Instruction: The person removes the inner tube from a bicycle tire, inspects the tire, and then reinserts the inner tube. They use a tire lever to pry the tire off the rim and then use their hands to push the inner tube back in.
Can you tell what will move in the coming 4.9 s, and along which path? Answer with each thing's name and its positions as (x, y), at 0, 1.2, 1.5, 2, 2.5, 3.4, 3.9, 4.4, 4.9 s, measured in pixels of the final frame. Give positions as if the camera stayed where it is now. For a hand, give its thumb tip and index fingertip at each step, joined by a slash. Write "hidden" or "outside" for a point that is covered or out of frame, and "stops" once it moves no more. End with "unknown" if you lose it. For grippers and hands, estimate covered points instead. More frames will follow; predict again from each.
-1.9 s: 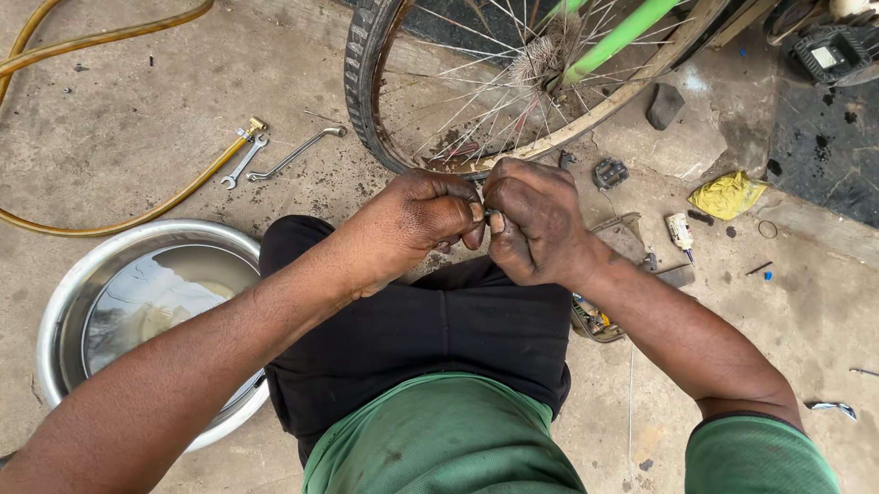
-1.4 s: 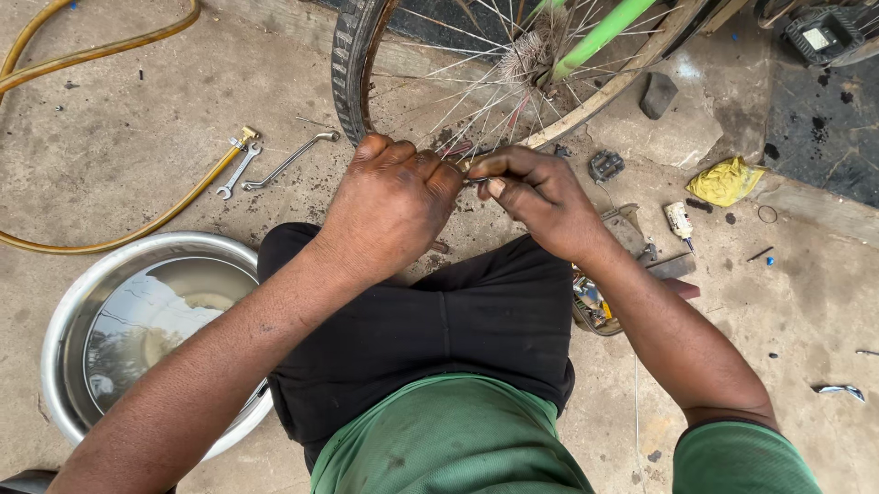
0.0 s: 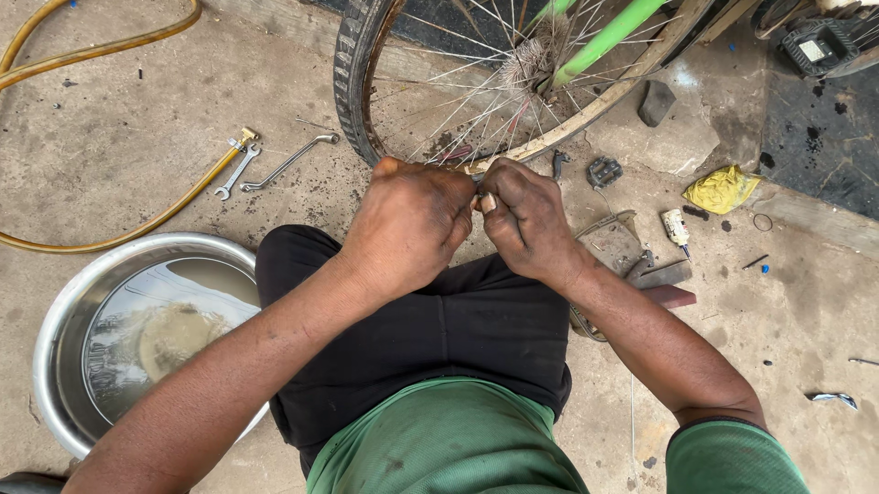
small metal valve pin: (478, 196) (389, 102) hidden hidden hidden hidden (386, 122) hidden hidden
left hand: (465, 214)/(462, 209) (381, 164)/(372, 169) (387, 170)/(377, 172) (393, 170)/(356, 140) (390, 171)/(359, 139) (351, 166)/(362, 146) (365, 161)/(357, 141) stops
right hand: (489, 198)/(487, 204) (398, 80)/(400, 77) (398, 84)/(398, 79) (387, 83)/(382, 85) (386, 83)/(383, 81) (370, 181)/(367, 172) (389, 88)/(380, 83) (383, 79)/(379, 81) (380, 75)/(375, 80)

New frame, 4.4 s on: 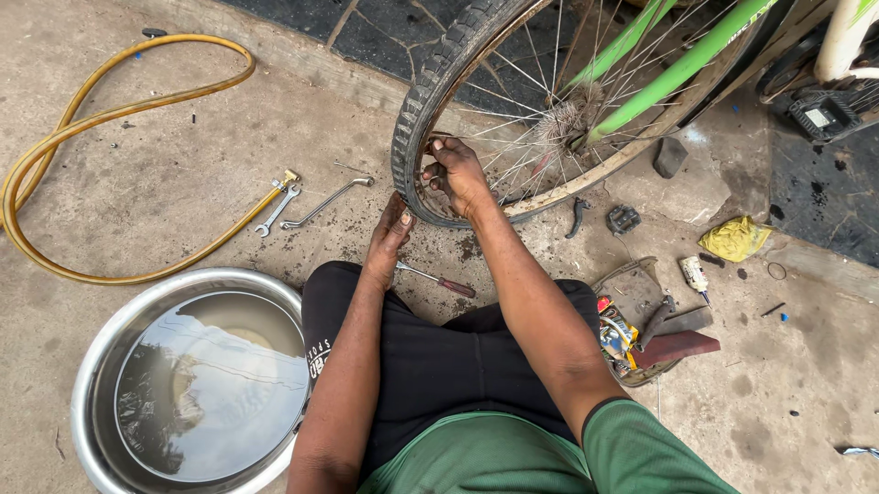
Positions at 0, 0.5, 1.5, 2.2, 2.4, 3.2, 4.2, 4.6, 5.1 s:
left hand: (410, 210)/(395, 190) (409, 212)/(395, 191) (411, 212)/(395, 191) (408, 212)/(395, 192) (409, 213)/(395, 192) (411, 213)/(395, 192) (417, 159)/(389, 132) (409, 156)/(392, 140) (407, 170)/(384, 145)
right hand: (428, 134)/(423, 136) (426, 131)/(420, 135) (422, 130)/(419, 135) (430, 138)/(423, 136) (427, 146)/(422, 136) (428, 140)/(422, 136) (429, 129)/(423, 131) (425, 132)/(414, 136) (467, 163)/(452, 166)

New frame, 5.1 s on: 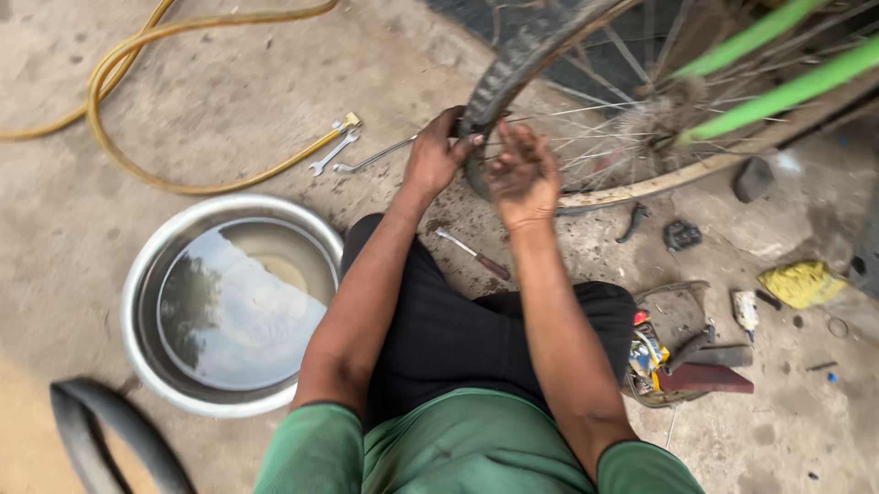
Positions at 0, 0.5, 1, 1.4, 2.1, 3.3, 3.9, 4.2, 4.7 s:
yellow air hose with brass nozzle: (107, 63) (107, 63) (159, 49) (166, 11) (426, 205) (447, 147) (449, 147) (442, 155) (525, 354)
left hand: (475, 137)/(457, 106) (303, 167)/(293, 150) (314, 163)/(308, 161) (348, 181)/(334, 175) (496, 326)/(480, 285) (468, 46)/(509, 75) (470, 45)/(509, 73) (466, 45)/(506, 71) (452, 46)/(497, 87)
right hand: (540, 141)/(523, 142) (579, 277)/(572, 282) (543, 266)/(538, 268) (484, 231)/(477, 236) (467, 196)/(474, 193) (497, 135)/(485, 141) (486, 139)/(478, 143) (486, 139)/(477, 143) (479, 140)/(475, 139)

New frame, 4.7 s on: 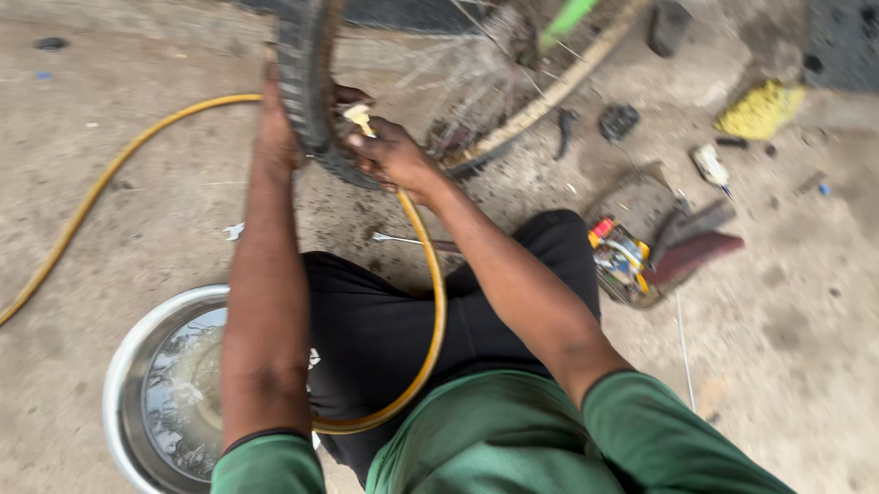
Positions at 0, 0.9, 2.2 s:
yellow air hose with brass nozzle: (412, 391) (402, 402) (423, 366)
left hand: (258, 60)/(342, 70) (246, 61)/(320, 77) (248, 61)/(314, 47)

